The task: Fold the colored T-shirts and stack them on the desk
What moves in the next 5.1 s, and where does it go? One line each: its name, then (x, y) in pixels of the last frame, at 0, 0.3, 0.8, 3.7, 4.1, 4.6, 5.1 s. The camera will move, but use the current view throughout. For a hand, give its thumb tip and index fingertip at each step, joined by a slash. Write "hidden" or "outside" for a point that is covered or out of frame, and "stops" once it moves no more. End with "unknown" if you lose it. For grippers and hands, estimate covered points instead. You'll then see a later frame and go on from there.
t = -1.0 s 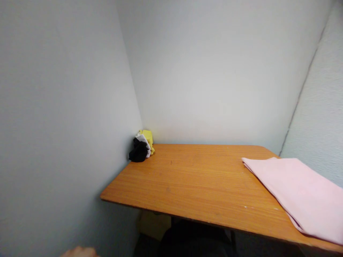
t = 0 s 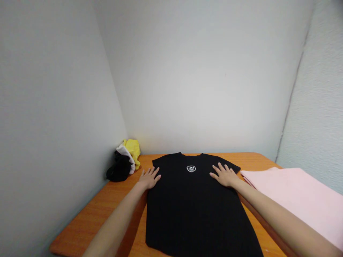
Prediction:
black T-shirt with round white logo: (195, 200) (195, 202) (198, 207) (183, 219) (201, 228) (199, 223) (198, 219)
left hand: (161, 176)/(159, 169) (158, 177)/(153, 173) (157, 193)/(154, 198) (150, 256)/outside (161, 231)/(160, 235) (168, 214)/(166, 217) (173, 169)/(169, 166)
right hand: (211, 174)/(214, 167) (212, 173)/(216, 165) (247, 226)/(246, 227) (166, 177)/(169, 170) (178, 188)/(184, 175) unknown

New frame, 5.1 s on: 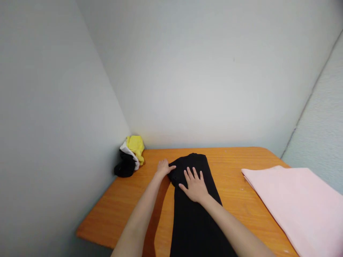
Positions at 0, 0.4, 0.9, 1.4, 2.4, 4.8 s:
black T-shirt with round white logo: (196, 213) (196, 213) (198, 204) (198, 218) (195, 192) (269, 193)
black T-shirt with heart and WE11DONE print: (125, 165) (125, 165) (125, 165) (125, 165) (125, 165) (187, 214)
left hand: (174, 166)/(170, 163) (173, 163)/(171, 162) (192, 175)/(190, 166) outside/(189, 254) (186, 192)/(181, 192) (205, 256)/(210, 249)
right hand: (180, 184)/(185, 171) (178, 180)/(184, 167) (181, 255)/(176, 217) outside (215, 205)/(220, 208) unknown

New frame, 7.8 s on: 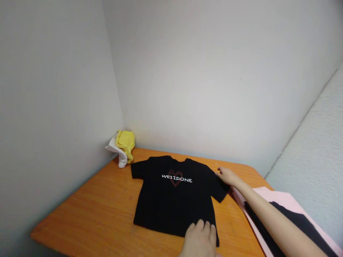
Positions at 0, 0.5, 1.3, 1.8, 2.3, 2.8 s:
black T-shirt with heart and WE11DONE print: (177, 194) (186, 200) (177, 215) (180, 211) (183, 200) (182, 215)
left hand: (220, 251)/(213, 231) (232, 252)/(226, 246) (154, 244)/outside (152, 172)/(150, 169) (158, 170)/(155, 171) unknown
right hand: (217, 172)/(217, 174) (223, 168)/(229, 173) (154, 163)/(154, 165) (180, 176)/(180, 170) (192, 160)/(192, 160) (165, 186)/(168, 174)

